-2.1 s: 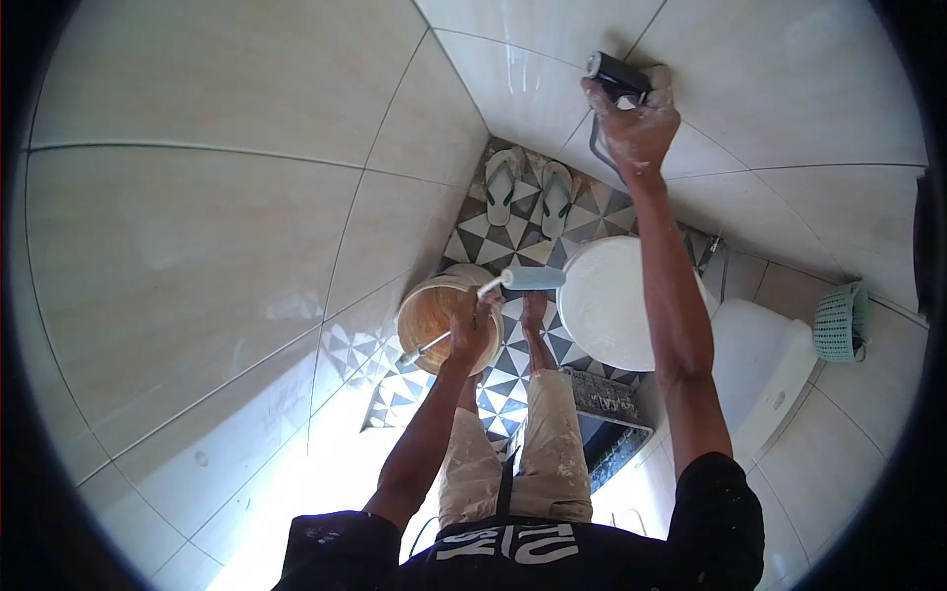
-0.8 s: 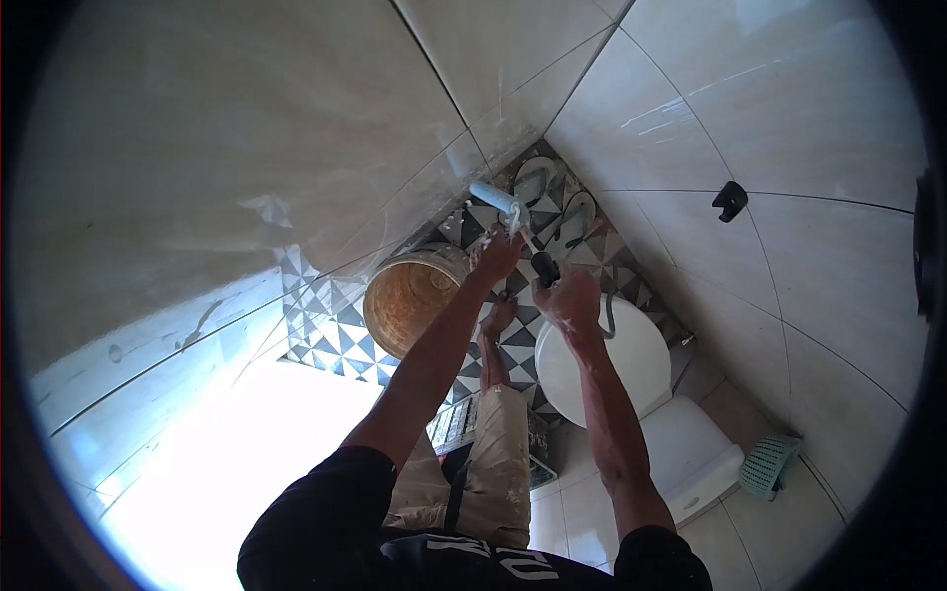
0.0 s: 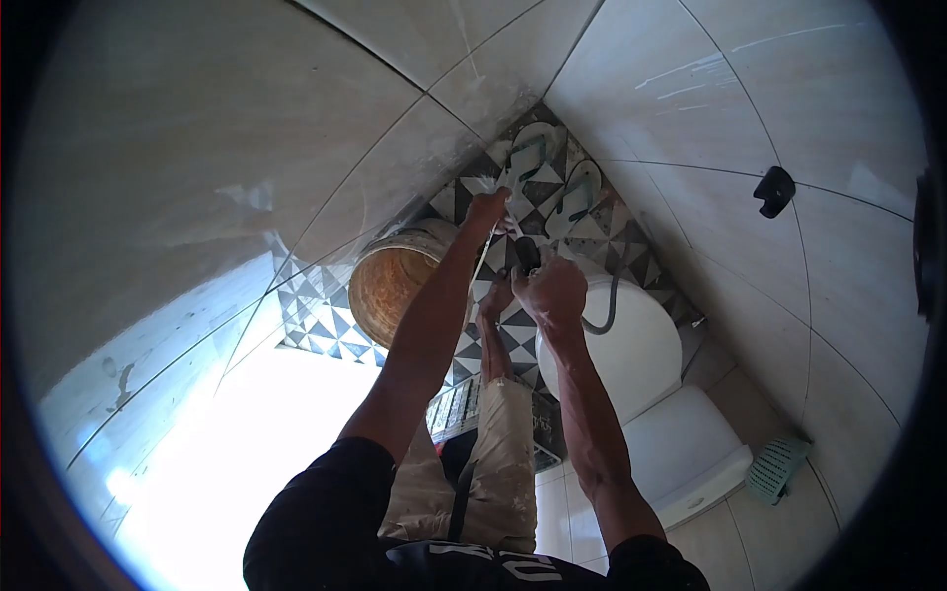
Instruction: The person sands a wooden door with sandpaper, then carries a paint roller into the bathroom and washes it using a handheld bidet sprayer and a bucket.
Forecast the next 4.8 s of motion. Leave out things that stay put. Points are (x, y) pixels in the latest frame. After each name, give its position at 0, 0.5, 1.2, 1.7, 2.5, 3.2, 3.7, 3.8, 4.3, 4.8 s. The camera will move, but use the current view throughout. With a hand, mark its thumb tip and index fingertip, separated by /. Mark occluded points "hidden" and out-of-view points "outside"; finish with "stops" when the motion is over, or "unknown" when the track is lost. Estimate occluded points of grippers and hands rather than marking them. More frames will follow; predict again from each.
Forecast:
small blue paint roller: (499, 204) (489, 209) (494, 202) (495, 200) (495, 204) (497, 213) (518, 215) (518, 217) (512, 194) (505, 197)
black handheld bidet sprayer: (528, 257) (518, 259) (503, 264) (496, 262) (510, 267) (523, 259) (540, 257) (536, 260) (524, 261) (520, 274)
left hand: (508, 183)/(505, 210) (502, 196)/(495, 204) (492, 184)/(489, 197) (495, 187)/(503, 199) (506, 190)/(505, 203) (493, 181)/(503, 190) (520, 196)/(531, 204) (525, 200)/(533, 209) (513, 212)/(508, 205) (503, 208)/(500, 203)
right hand: (518, 268)/(537, 265) (512, 274)/(530, 271) (499, 280)/(519, 274) (495, 274)/(512, 269) (507, 278)/(528, 272) (520, 275)/(536, 268) (530, 270)/(551, 265) (527, 271)/(548, 265) (525, 276)/(538, 270) (516, 283)/(533, 280)

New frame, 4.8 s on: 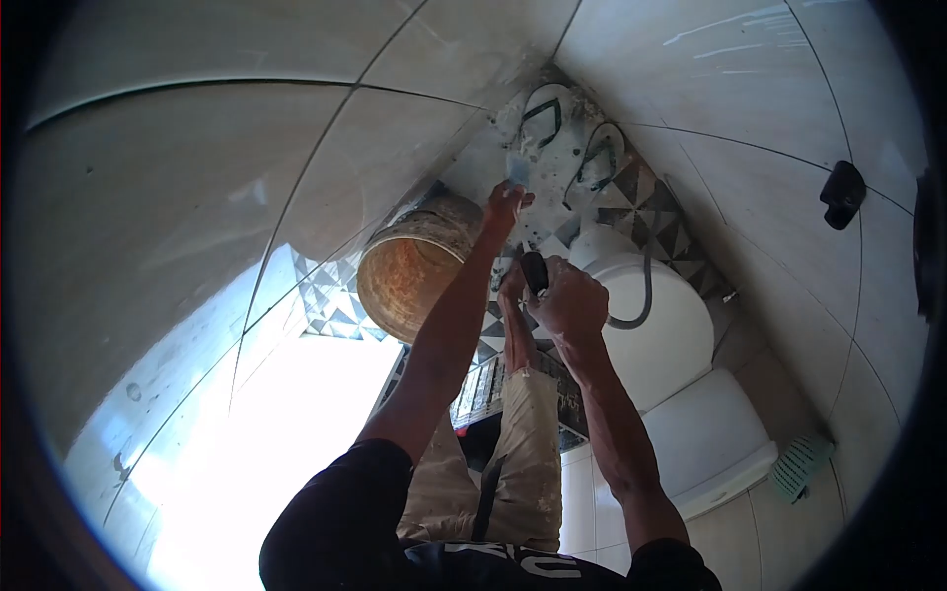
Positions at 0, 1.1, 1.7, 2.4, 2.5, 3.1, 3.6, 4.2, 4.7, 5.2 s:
small blue paint roller: (518, 173) (516, 184) (516, 203) (522, 204) (521, 206) (515, 213) (518, 201) (521, 214) (531, 203) (524, 190)
left hand: (516, 187)/(513, 180) (518, 204)/(518, 201) (517, 205)/(516, 209) (506, 185)/(528, 192) (513, 189)/(527, 192) (505, 175)/(523, 193) (525, 190)/(525, 191) (513, 184)/(535, 204) (525, 199)/(538, 205) (531, 190)/(526, 199)
right hand: (531, 282)/(551, 278) (531, 297)/(546, 275) (530, 289)/(548, 285) (531, 294)/(548, 287) (532, 293)/(550, 286) (531, 302)/(549, 294) (536, 301)/(552, 293) (542, 294)/(558, 284) stops

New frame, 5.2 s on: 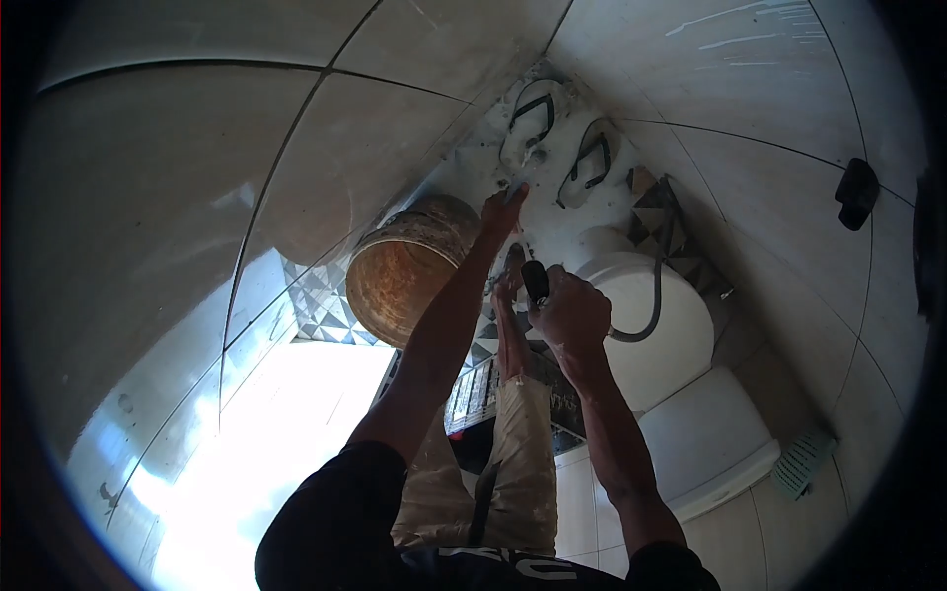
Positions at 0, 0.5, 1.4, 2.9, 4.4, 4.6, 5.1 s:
black handheld bidet sprayer: (536, 281) (534, 284) (545, 271) (544, 263) (539, 245) (524, 259) (540, 246)
left hand: (524, 189)/(519, 198) (534, 202)/(525, 195) (519, 206)/(499, 182) (506, 197)/(489, 194) (484, 191)/(486, 202) (499, 195)/(487, 194) (497, 216)/(499, 201)
right hand: (536, 292)/(552, 285) (536, 298)/(551, 289) (544, 283)/(560, 276) (540, 276)/(558, 267) (538, 259)/(554, 252) (533, 268)/(542, 262) (537, 259)/(554, 252)

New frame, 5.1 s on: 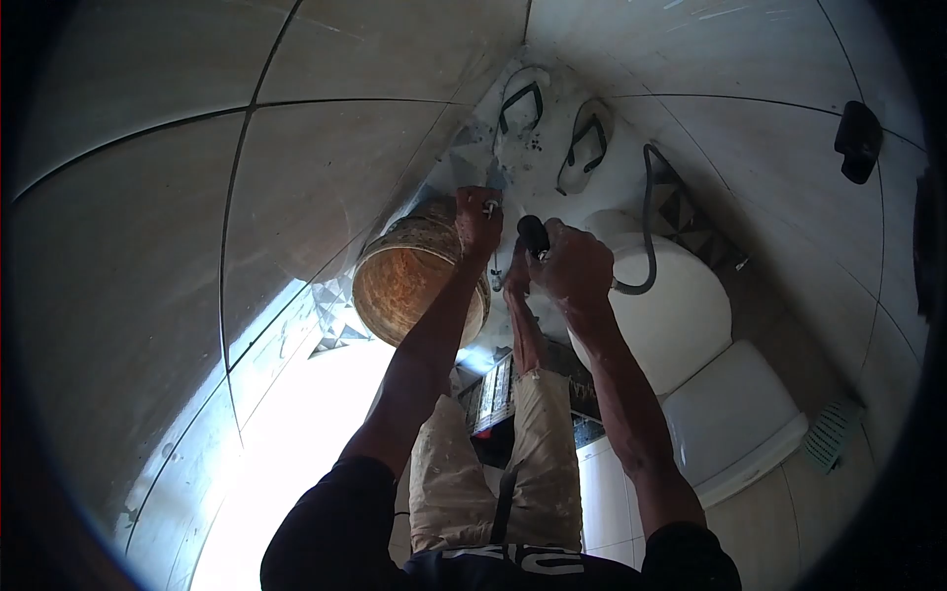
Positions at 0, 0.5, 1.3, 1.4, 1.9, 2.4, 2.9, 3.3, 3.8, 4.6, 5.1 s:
small blue paint roller: (496, 182) (504, 184) (502, 196) (505, 187) (495, 179) (496, 176) (502, 181) (499, 185) (484, 218) (492, 235) (532, 255)
black handheld bidet sprayer: (534, 236) (527, 243) (538, 242) (526, 253) (524, 255) (530, 247) (532, 251) (791, 300) hidden hidden hidden
left hand: (493, 210)/(493, 195) (493, 217)/(499, 204) (493, 223)/(500, 214) (494, 219)/(496, 206) (493, 204)/(484, 186) (493, 206)/(489, 190) (501, 210)/(498, 195) (504, 233)/(480, 215) (497, 267)/(466, 249) (509, 283)/(481, 268) (530, 308)/(505, 290)
right hand: (533, 251)/(550, 241) (534, 255)/(544, 245) (534, 258)/(553, 249) (529, 264)/(544, 255) (530, 271)/(541, 258) (527, 263)/(545, 253) (533, 266)/(549, 255) (753, 309)/(785, 290) unknown

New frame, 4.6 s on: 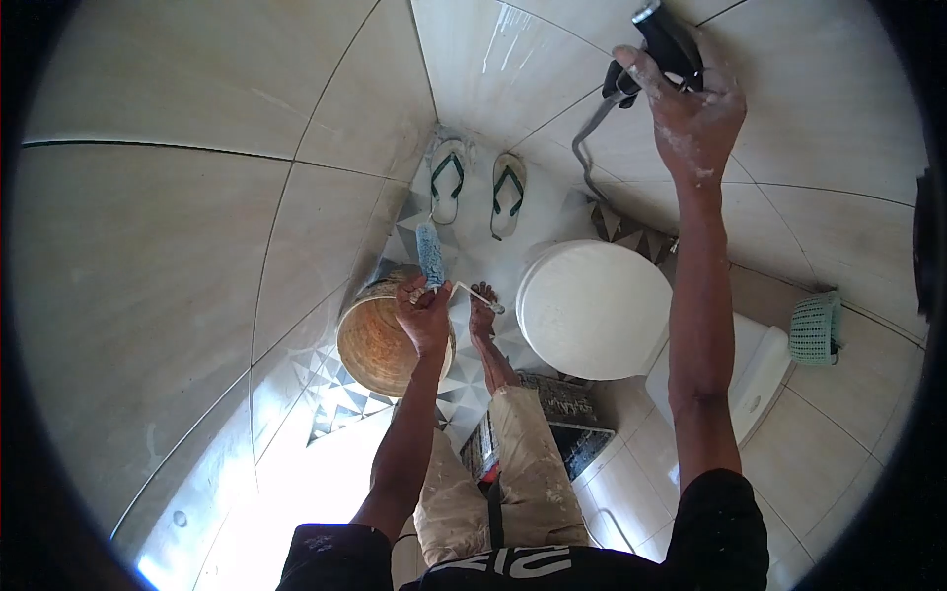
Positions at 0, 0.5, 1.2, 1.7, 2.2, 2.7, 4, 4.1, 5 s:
small blue paint roller: (429, 256) (459, 261) (482, 257) (479, 297) (495, 301) (483, 272) (457, 368) (476, 398) (543, 483)
black handheld bidet sprayer: (669, 44) (656, 66) stops
left hand: (449, 288)/(426, 281) (468, 300)/(447, 291) (487, 275)/(474, 274) (486, 308)/(484, 297) (487, 328)/(489, 313) (491, 292)/(480, 284) (475, 366)/(468, 355) (490, 404)/(485, 380) (559, 482)/(546, 479)
right hand: (631, 53)/(656, 37) (498, 241)/(476, 242) (486, 212)/(476, 221) (483, 252)/(483, 242) (509, 247)/(500, 262) (503, 237)/(495, 242) (410, 369)/(447, 349) (409, 386)/(453, 362) (485, 470)/(488, 468)

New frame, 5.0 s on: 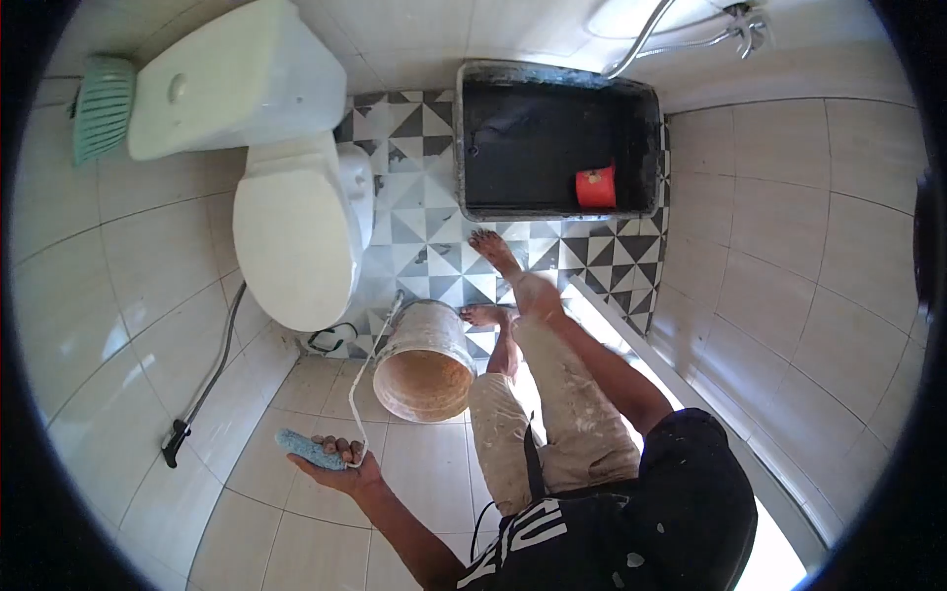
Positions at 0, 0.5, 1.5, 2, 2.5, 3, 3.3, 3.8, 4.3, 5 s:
small blue paint roller: (311, 451) (367, 383) (369, 392) (396, 439) (417, 453) (420, 469) (410, 470) (398, 451) (379, 433) (362, 426)
red plastic water dipper: (595, 188) (591, 184) (561, 144) (520, 163) (407, 269) (226, 352) (230, 306) (564, 154) (493, 182) (487, 213)
left hand: (290, 458)/(313, 442) (349, 389)/(363, 371) (356, 405)/(382, 390) (386, 453)/(406, 435) (414, 463)/(427, 454) (419, 479)/(430, 467) (409, 481)/(420, 468) (390, 464)/(410, 448) (367, 447)/(397, 430) (351, 440)/(377, 424)
right hand: (517, 293)/(518, 284) (588, 191)/(591, 192) (571, 147)/(581, 147) (532, 174)/(540, 179) (441, 295)/(449, 294) (262, 367)/(252, 358) (277, 344)/(266, 328) (559, 178)/(558, 171) (520, 201)/(520, 198) (527, 239)/(516, 215)

